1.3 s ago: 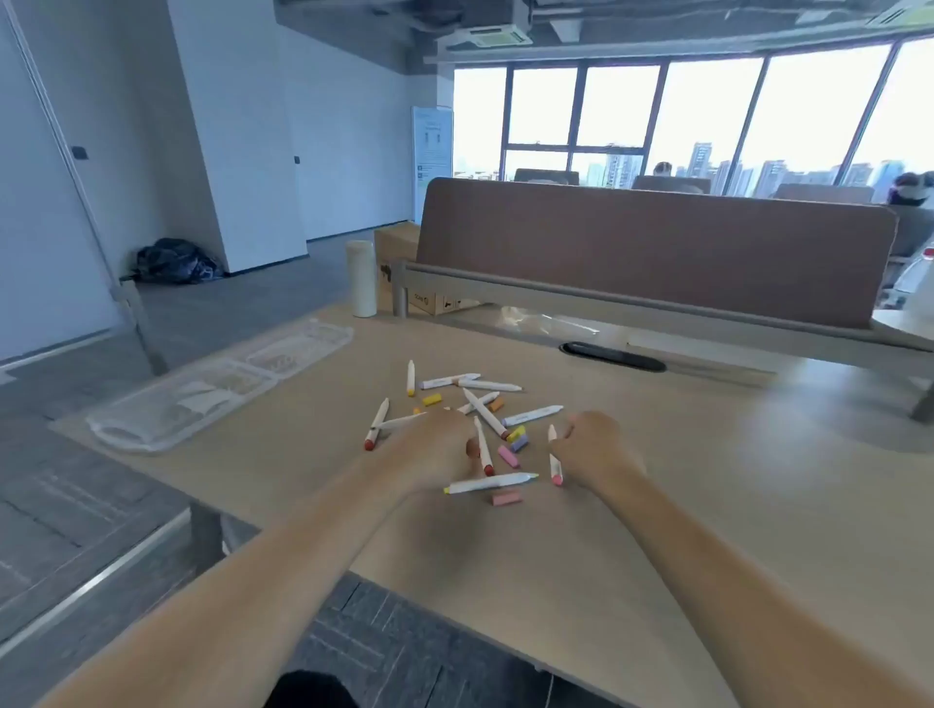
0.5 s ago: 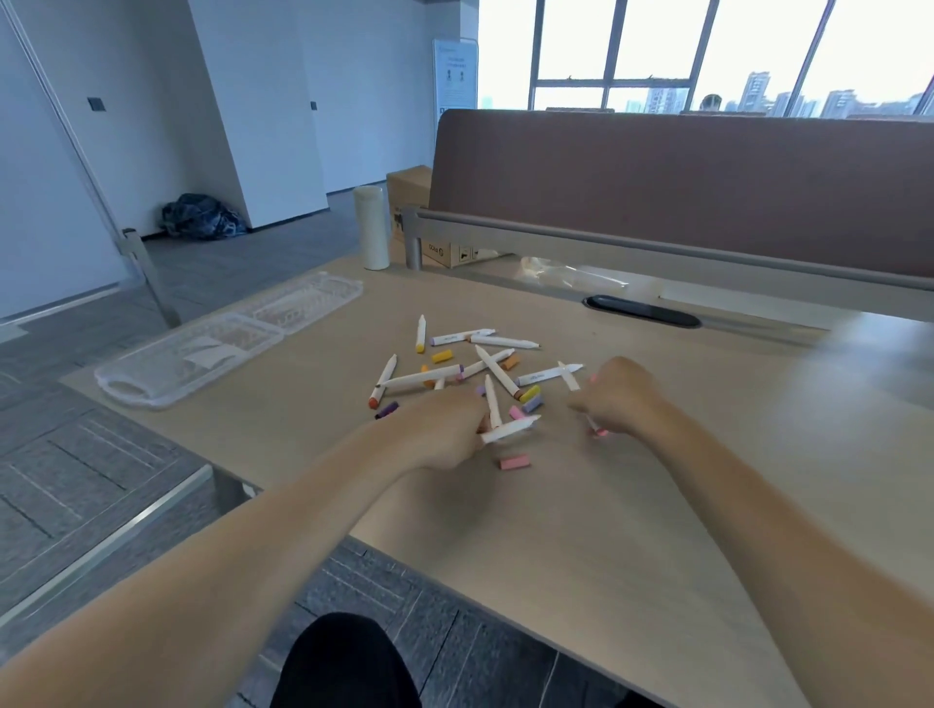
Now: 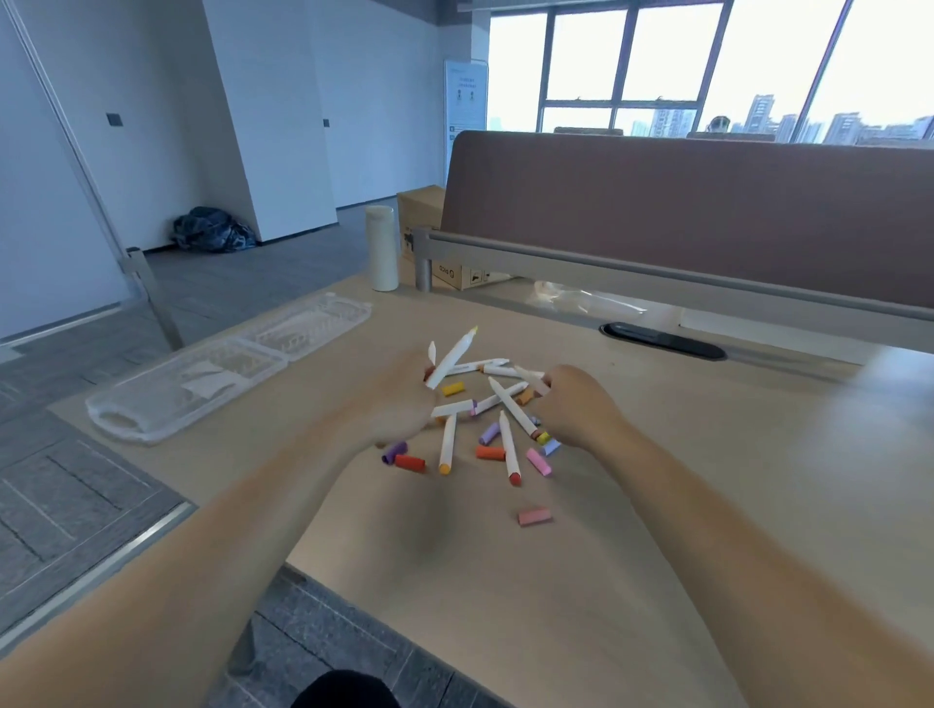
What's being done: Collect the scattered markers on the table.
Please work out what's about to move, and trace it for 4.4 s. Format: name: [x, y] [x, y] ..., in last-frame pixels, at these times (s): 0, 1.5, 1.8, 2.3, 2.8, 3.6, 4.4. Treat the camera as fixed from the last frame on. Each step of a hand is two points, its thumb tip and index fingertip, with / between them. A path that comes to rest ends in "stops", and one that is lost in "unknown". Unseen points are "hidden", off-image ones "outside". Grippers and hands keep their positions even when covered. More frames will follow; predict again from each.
white marker with lemon yellow end: [452, 358] [440, 354] [437, 361] [441, 382] [465, 371] [502, 354] [514, 384]
white marker with coral pink end: [537, 382] [530, 371] [517, 396] [515, 399] hidden hidden hidden
white marker with red end: [509, 448] [509, 448] [509, 448] [520, 444] [566, 429] hidden hidden
white marker with reddish brown end: [515, 409] [528, 368] hidden hidden hidden hidden hidden
white marker with pale blue end: [571, 413] [571, 413] [571, 413] [571, 413] [571, 413] [571, 413] [553, 406]
white marker with purple end: [445, 410] [434, 359] [432, 362] [442, 379] [464, 366] [497, 347] hidden
left hand: [427, 387]/[431, 392] [428, 383]/[430, 374] [417, 390]/[430, 388] [417, 403]/[415, 413] [439, 437]/[440, 443] [487, 374]/[481, 376] [500, 392]/[493, 390]
right hand: [545, 403]/[545, 406] [531, 400]/[534, 395] [502, 430]/[523, 439] [494, 431]/[514, 447] [557, 404]/[574, 419] [602, 402]/[597, 407] [551, 393]/[566, 394]

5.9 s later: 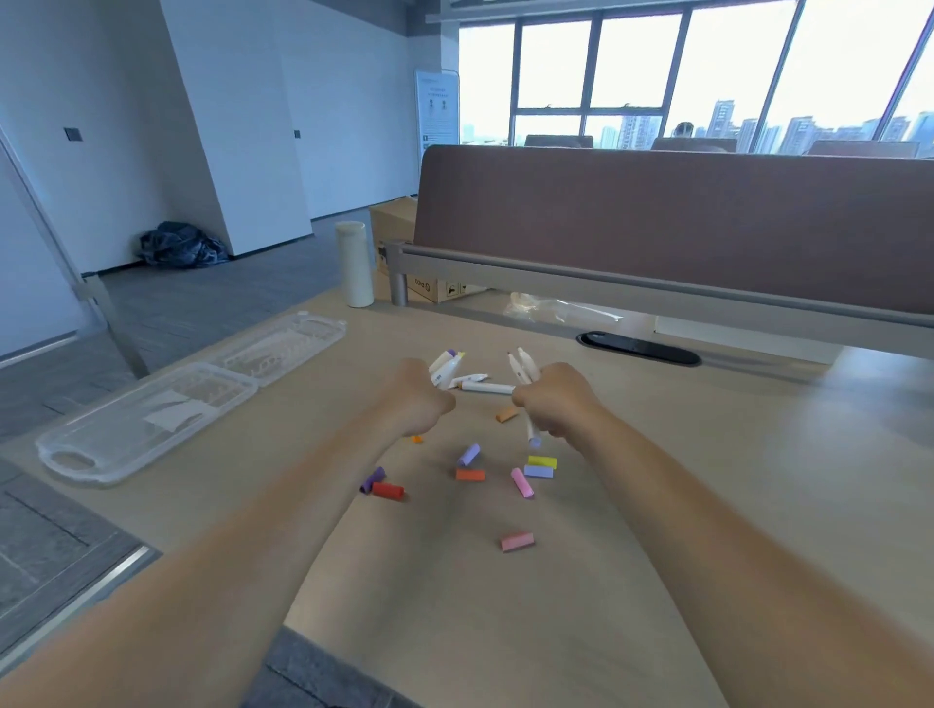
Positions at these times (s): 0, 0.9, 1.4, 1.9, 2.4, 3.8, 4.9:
white marker with lemon yellow end: [445, 372] [390, 409] [410, 365] [398, 356] [404, 355] [396, 338] hidden
white marker with lavender end: [464, 380] [464, 380] [464, 380] [464, 380] [464, 380] [474, 372] [867, 506]
white marker with tan end: [490, 388] [490, 388] [482, 388] [479, 378] [458, 344] [474, 330] hidden
white marker with golden yellow end: [407, 379] [407, 379] [407, 379] [407, 379] [407, 379] [392, 340] [783, 486]
white marker with red-orange end: [362, 444] [362, 444] [386, 415] [385, 395] hidden hidden hidden
white marker with purple end: [441, 363] [414, 360] [401, 359] [391, 345] [400, 345] [389, 332] hidden
left hand: [444, 402]/[430, 397] [373, 429]/[361, 421] [407, 386]/[390, 378] [390, 386]/[388, 386] [408, 373]/[389, 365] [397, 360]/[386, 361] [804, 474]/[807, 488]
right hand: [524, 399]/[529, 401] [476, 392]/[491, 393] [492, 382]/[501, 374] [495, 379]/[497, 374] [443, 366]/[462, 362] [475, 353]/[481, 351] [870, 486]/[847, 481]

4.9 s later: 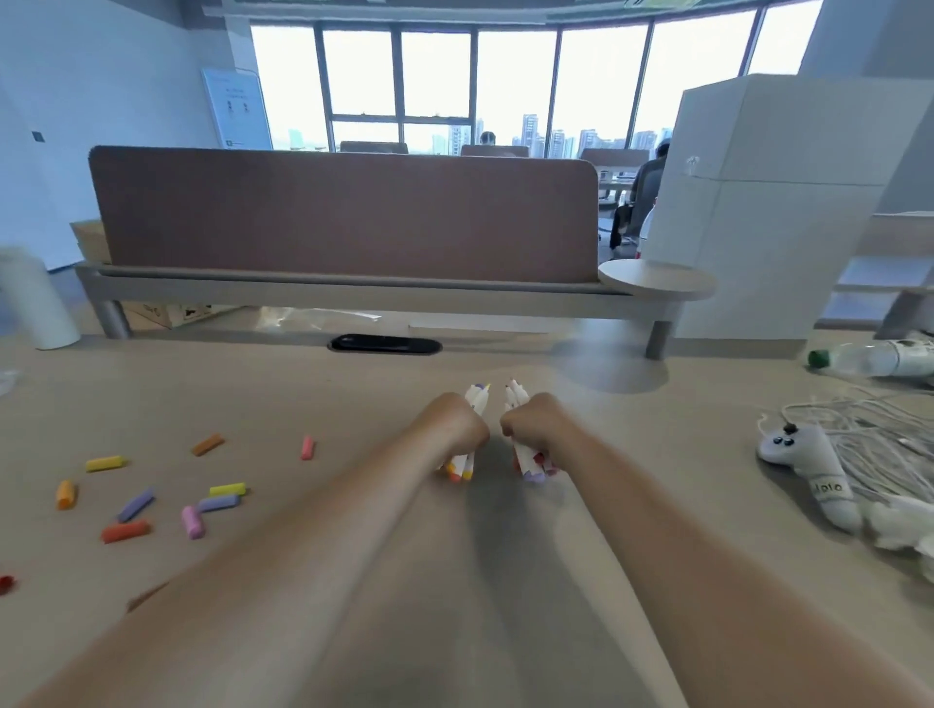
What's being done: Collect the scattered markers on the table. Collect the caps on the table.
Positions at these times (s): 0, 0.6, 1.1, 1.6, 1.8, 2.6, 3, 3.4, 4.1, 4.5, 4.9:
left hand: [472, 438]/[470, 451] [470, 447]/[474, 461] [488, 450]/[471, 459] [477, 427]/[454, 451] [427, 428]/[399, 460] [162, 589]/[140, 597] [99, 529]/[115, 528] [109, 514]/[105, 516] [126, 517]/[125, 519] [119, 500]/[123, 493] [129, 495]/[113, 499]
right hand: [519, 435]/[513, 435] [517, 421]/[517, 443] [533, 441]/[525, 457] [540, 431]/[538, 447] [478, 411]/[485, 434] [198, 515]/[212, 523] [181, 511]/[209, 511] [222, 470]/[210, 456] [203, 506]/[228, 501] [243, 472]/[220, 449] [207, 498]/[233, 481]

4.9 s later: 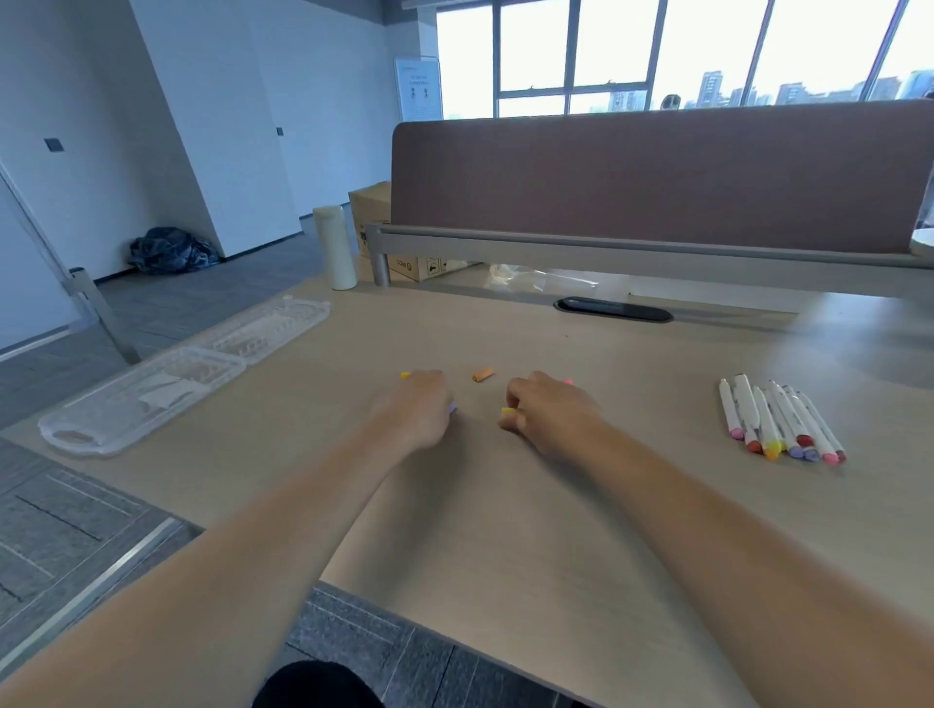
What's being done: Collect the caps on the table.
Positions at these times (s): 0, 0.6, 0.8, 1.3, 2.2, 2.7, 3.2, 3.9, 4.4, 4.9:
left hand: [450, 401]/[435, 402] [392, 398]/[393, 398] [353, 405]/[349, 407] [348, 419]/[357, 412] [374, 386]/[378, 387] [395, 384]/[388, 379] [425, 384]/[427, 380] [488, 373]/[484, 372] [529, 395]/[535, 393] [735, 457]/[721, 465]
right hand: [501, 415]/[515, 406] [463, 416]/[452, 405] [420, 416]/[417, 420] [360, 444]/[374, 429] [424, 370]/[416, 369] [416, 378]/[413, 374] [498, 370]/[484, 366] [571, 378]/[566, 374] [608, 422]/[600, 402] [828, 472]/[814, 447]

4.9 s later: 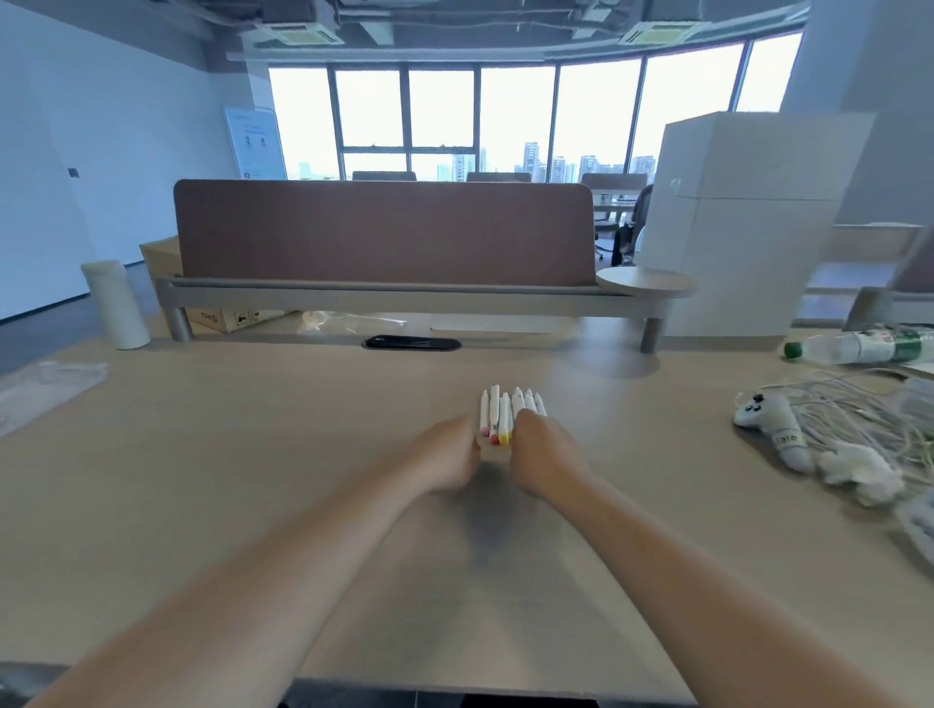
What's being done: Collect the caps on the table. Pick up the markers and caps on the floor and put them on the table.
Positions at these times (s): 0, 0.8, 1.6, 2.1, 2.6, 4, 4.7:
left hand: [468, 449]/[464, 458] [523, 481]/[517, 486] [521, 500]/[511, 484] [527, 501]/[518, 493] [519, 504]/[519, 493] [343, 449]/[351, 457] outside
right hand: [526, 448]/[523, 431] [536, 448]/[543, 454] [546, 465]/[554, 445] [551, 453]/[547, 434] [538, 466]/[540, 448] [376, 435]/[372, 430] outside

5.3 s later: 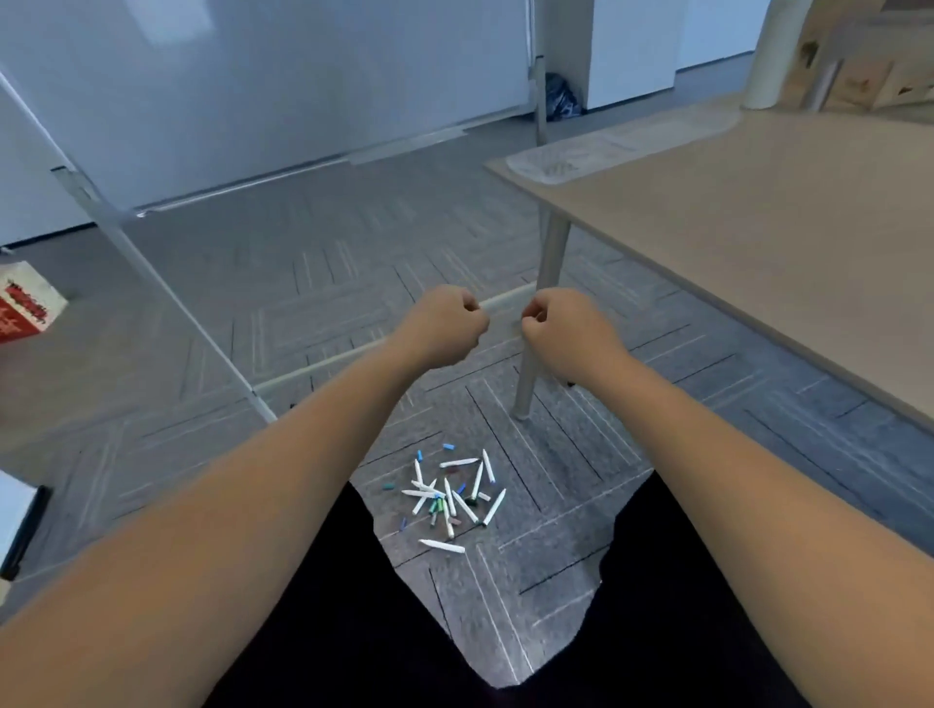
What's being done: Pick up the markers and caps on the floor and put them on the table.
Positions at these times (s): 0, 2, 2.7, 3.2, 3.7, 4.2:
white marker with dark end: [442, 546] [457, 571] [424, 510] [436, 492] [421, 486] [406, 493]
white marker: [466, 508] [463, 507] [465, 497] [506, 504] [487, 483] [425, 495]
white marker with gray end: [495, 507] [495, 507] [495, 507] [494, 511] [484, 471] [430, 482]
left hand: [479, 319]/[478, 335] [439, 545]/[438, 551] [421, 501]/[422, 505] [433, 486]/[437, 494] [418, 485]/[422, 489] [409, 492]/[406, 499]
right hand: [528, 314]/[523, 324] [467, 503]/[469, 507] [464, 498]/[468, 500] [488, 505]/[498, 511] [481, 482]/[483, 482] [437, 490]/[437, 489]

